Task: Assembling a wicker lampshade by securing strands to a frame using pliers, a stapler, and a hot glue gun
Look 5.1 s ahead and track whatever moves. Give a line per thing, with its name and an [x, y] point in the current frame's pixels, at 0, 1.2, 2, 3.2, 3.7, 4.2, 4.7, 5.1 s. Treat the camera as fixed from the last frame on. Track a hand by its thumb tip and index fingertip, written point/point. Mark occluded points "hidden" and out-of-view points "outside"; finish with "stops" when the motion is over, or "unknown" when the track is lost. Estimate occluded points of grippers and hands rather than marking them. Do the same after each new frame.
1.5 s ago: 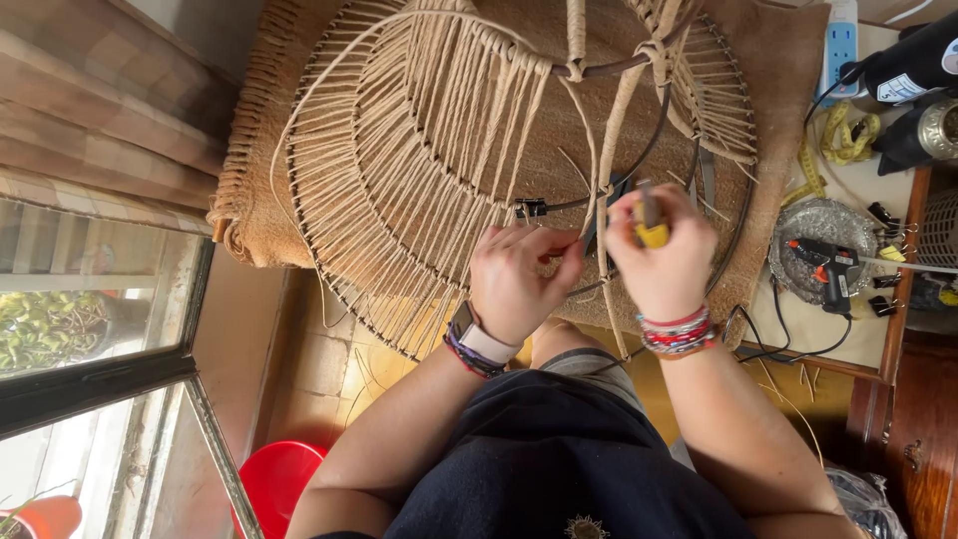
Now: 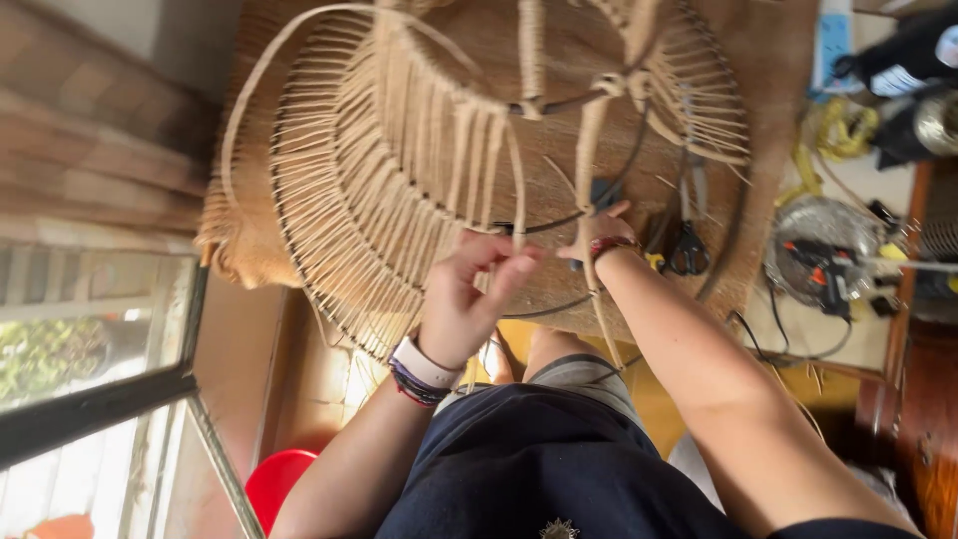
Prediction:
dark gray stapler: [602, 201] [574, 252] [575, 250] [589, 247] [590, 245] [650, 243] [641, 231] [596, 166]
long wicker strand: [518, 187] [487, 199] [482, 189] [483, 194] [485, 189] [488, 196] [557, 201] [567, 209]
left hand: [533, 256]/[533, 255] [466, 260]/[474, 254] [458, 256]/[469, 247] [461, 253]/[472, 246] [462, 250]/[475, 244] [477, 253]/[483, 225] [550, 267]/[546, 254] [559, 283]/[552, 273]
right hand: [554, 239]/[604, 218] [560, 269]/[571, 239] [555, 266]/[562, 233] [560, 263]/[569, 227] [553, 265]/[567, 223] [613, 281]/[623, 257] [619, 268]/[654, 258] [588, 198]/[622, 192]

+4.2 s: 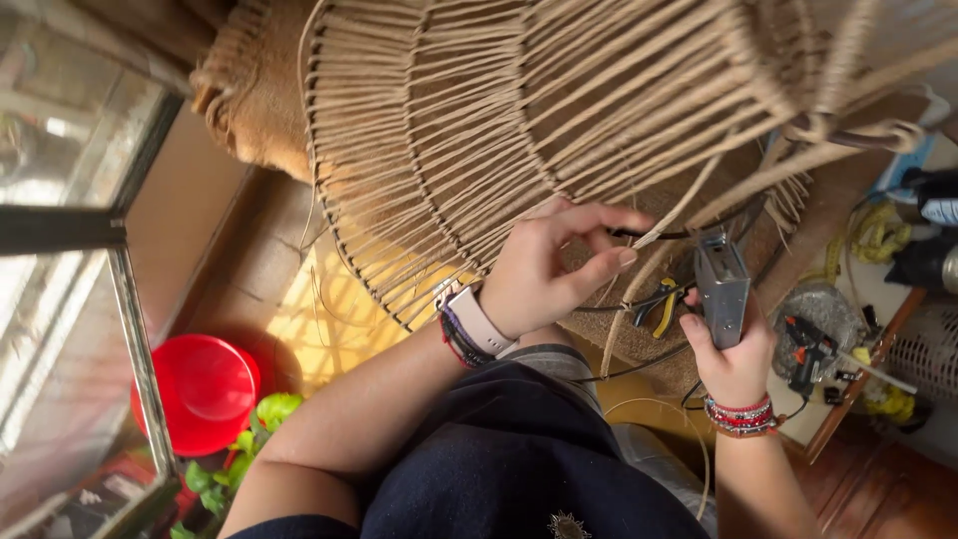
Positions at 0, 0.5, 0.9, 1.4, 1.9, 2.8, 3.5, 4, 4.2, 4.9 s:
yellow-handled pliers: [663, 301] [663, 301] [663, 301] [663, 301] [736, 347] [659, 318] [694, 328] [647, 301] stops
dark gray stapler: [721, 284] [693, 262] [665, 177] [655, 197] stops
long wicker strand: [686, 198] [747, 232] [723, 237] [742, 261] [757, 279] [778, 272] [799, 232] [795, 212] [814, 283] [814, 283]
left hand: [632, 253]/[646, 223] [695, 296]/[698, 281] [671, 307]/[670, 295] [672, 311]/[678, 308] [672, 320]/[669, 317] [667, 312]/[660, 308] [688, 272]/[704, 265] [689, 287]/[738, 254] [790, 357]/[838, 334] [771, 358]/[761, 350]
right hand: [685, 312]/[702, 292] [675, 295]/[704, 296] [656, 208]/[686, 216] [632, 307]/[680, 308] [707, 374]/[708, 346] [667, 330]/[666, 303] [668, 350]/[680, 346] [680, 331]/[697, 324] [752, 379]/[766, 366] [790, 381]/[794, 381]

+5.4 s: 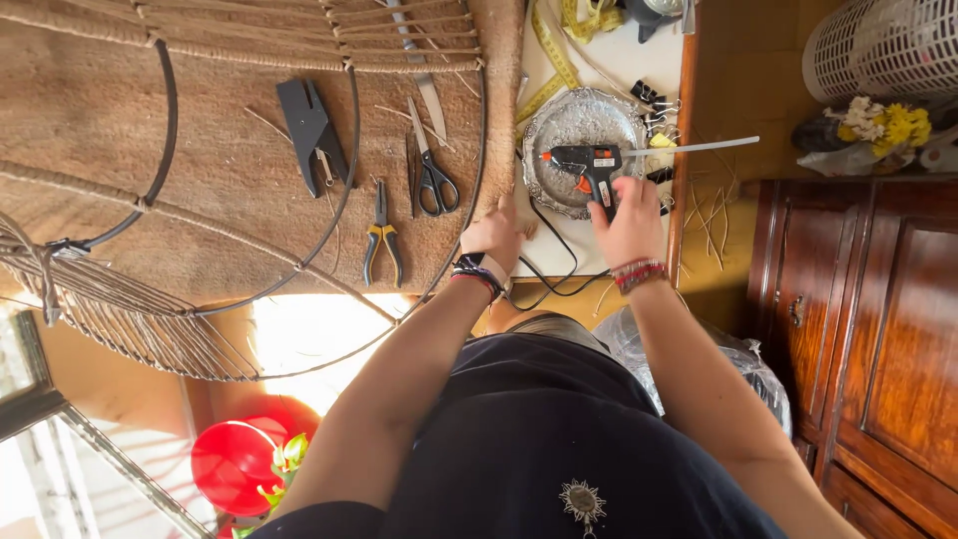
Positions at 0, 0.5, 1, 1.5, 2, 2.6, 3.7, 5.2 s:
black hot glue gun: [590, 163] [590, 160] [586, 180] [608, 221] [586, 231] [591, 344] [602, 325] [580, 173]
small brown paper strip: hidden hidden hidden [525, 283] [491, 314] [437, 363] hidden [430, 277]
left hand: [522, 238]/[509, 215] [544, 220]/[533, 219] [511, 246]/[508, 228] [517, 293]/[492, 236] [507, 328]/[517, 352] [422, 357]/[427, 373] [433, 394]/[410, 400] [421, 281]/[419, 299]
right hand: [595, 203]/[616, 189] [586, 192]/[616, 176] [588, 208]/[609, 192] [534, 283]/[551, 270] [524, 302]/[548, 285] [600, 395]/[595, 352] [594, 370]/[625, 332] [573, 184]/[596, 179]

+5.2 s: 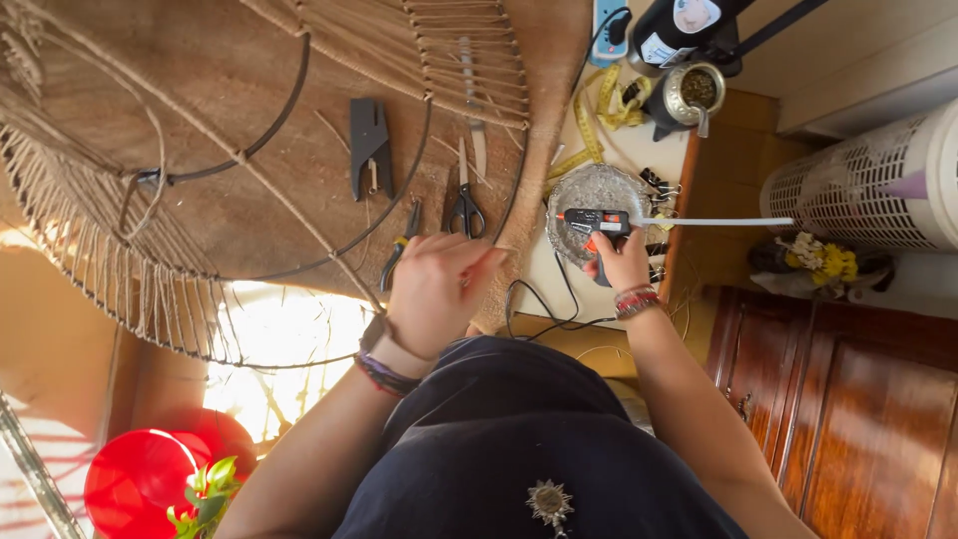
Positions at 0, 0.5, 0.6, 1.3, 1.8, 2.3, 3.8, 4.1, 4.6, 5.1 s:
long wicker strand: [159, 180] [159, 180] [159, 180] [131, 143] [17, 132] [7, 93] outside outside outside [207, 250]
small brown paper strip: [503, 255] [296, 254] [230, 262] [49, 193] [37, 176] outside [5, 142] outside hidden hidden
left hand: [496, 255]/[487, 273] [283, 248]/[295, 252] [216, 257]/[232, 258] [28, 182]/[59, 182] [17, 168]/[42, 168] outside/[15, 129] outside/[16, 147] outside [39, 235]/[44, 233] [145, 322]/[106, 239]
right hand: [594, 232]/[612, 233] [559, 236]/[581, 209] [469, 233]/[468, 214] [133, 193]/[136, 203] [38, 118]/[50, 141] [31, 98]/[39, 114] outside/[12, 124] outside/[4, 126] [25, 195]/[53, 221] [206, 325]/[199, 322]

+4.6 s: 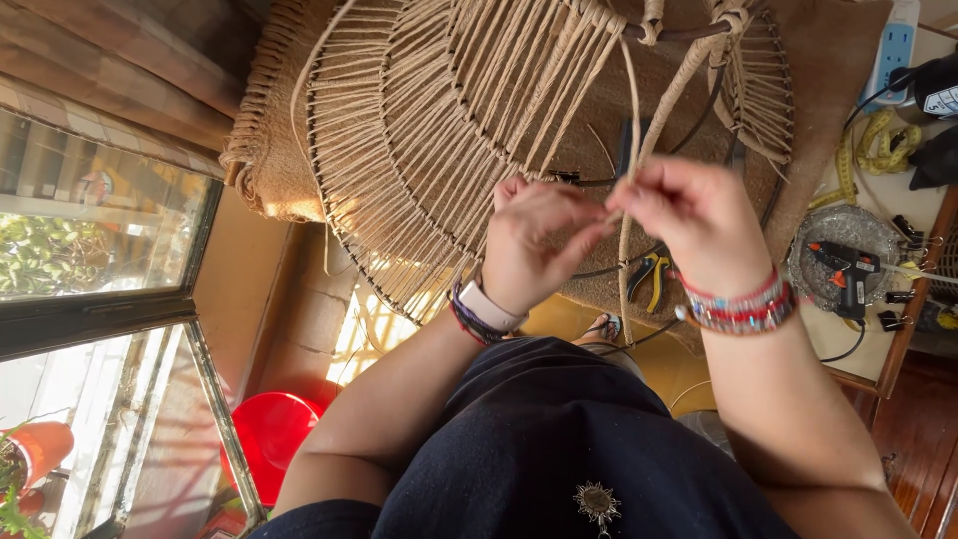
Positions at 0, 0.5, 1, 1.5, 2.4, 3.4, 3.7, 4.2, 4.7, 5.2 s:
black-handled scissors: [718, 231] [718, 231] [718, 231] [718, 231] [718, 231] [718, 231] [718, 231] [716, 222] [727, 253] [658, 273]
long wicker strand: [635, 142] [664, 252] [645, 262] [663, 253] [655, 254] [645, 254] [686, 208] [599, 274] [602, 275] [622, 272]
short wicker strand: hidden [569, 196] [584, 235] [583, 233] [577, 229] [586, 226] [603, 220] [576, 240] stops
left hand: [611, 226]/[610, 224] [597, 310]/[615, 233] [598, 283]/[586, 280] [612, 286]/[597, 269] [577, 287]/[569, 324] [595, 255]/[582, 265] [593, 281]/[586, 309] [643, 300]/[640, 281] [540, 292]/[553, 281] [594, 289]/[561, 274]
right hand: [617, 190]/[616, 214] [622, 318]/[616, 314] [606, 322]/[600, 317] [628, 317]/[613, 316] [582, 264]/[591, 266] [586, 266]/[591, 266] [617, 261]/[608, 253] [705, 252]/[732, 225] [711, 292]/[717, 264] [663, 307]/[656, 271]

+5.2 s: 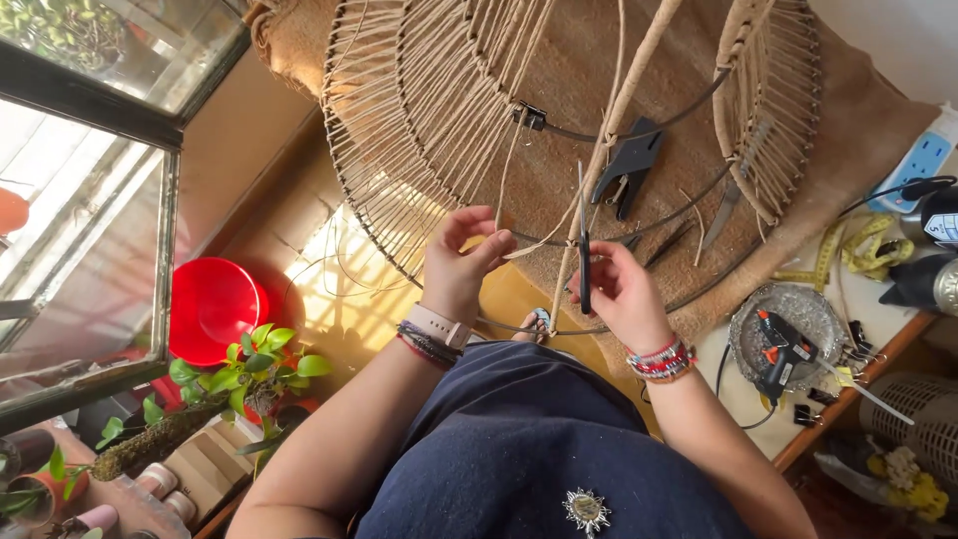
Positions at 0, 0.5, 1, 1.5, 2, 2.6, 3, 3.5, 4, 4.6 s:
black hot glue gun: [783, 346] [783, 346] [783, 346] [783, 346] [783, 346] [783, 346] [783, 346] [783, 346] [786, 335] [790, 312]
black-handled scissors: [584, 252] [588, 190] [593, 267] [571, 262] [566, 263] [652, 275] [659, 258] stops
long wicker strand: [551, 235] [573, 245] [604, 246] [605, 248] [605, 248] [594, 136] [565, 128] hidden hidden [533, 221]
short wicker strand: [506, 172] [530, 175] [536, 170] [540, 169] [539, 169] [537, 171] [496, 161] hidden hidden hidden
left hand: [510, 231]/[490, 210] [550, 240]/[541, 213] [563, 239]/[553, 213] [566, 239]/[556, 213] [564, 239]/[553, 212] [556, 241]/[547, 212] [581, 270]/[604, 284] [589, 293]/[573, 271] [628, 356]/[647, 336] [457, 202]/[458, 212]
right hand: [575, 286]/[585, 251] [545, 220]/[573, 194] [573, 301]/[584, 268] [549, 293]/[560, 279] [539, 290]/[550, 274] [638, 300]/[663, 288] [644, 283]/[646, 274] [731, 361]/[752, 349] [771, 353]/[803, 354] [789, 334]/[778, 333]

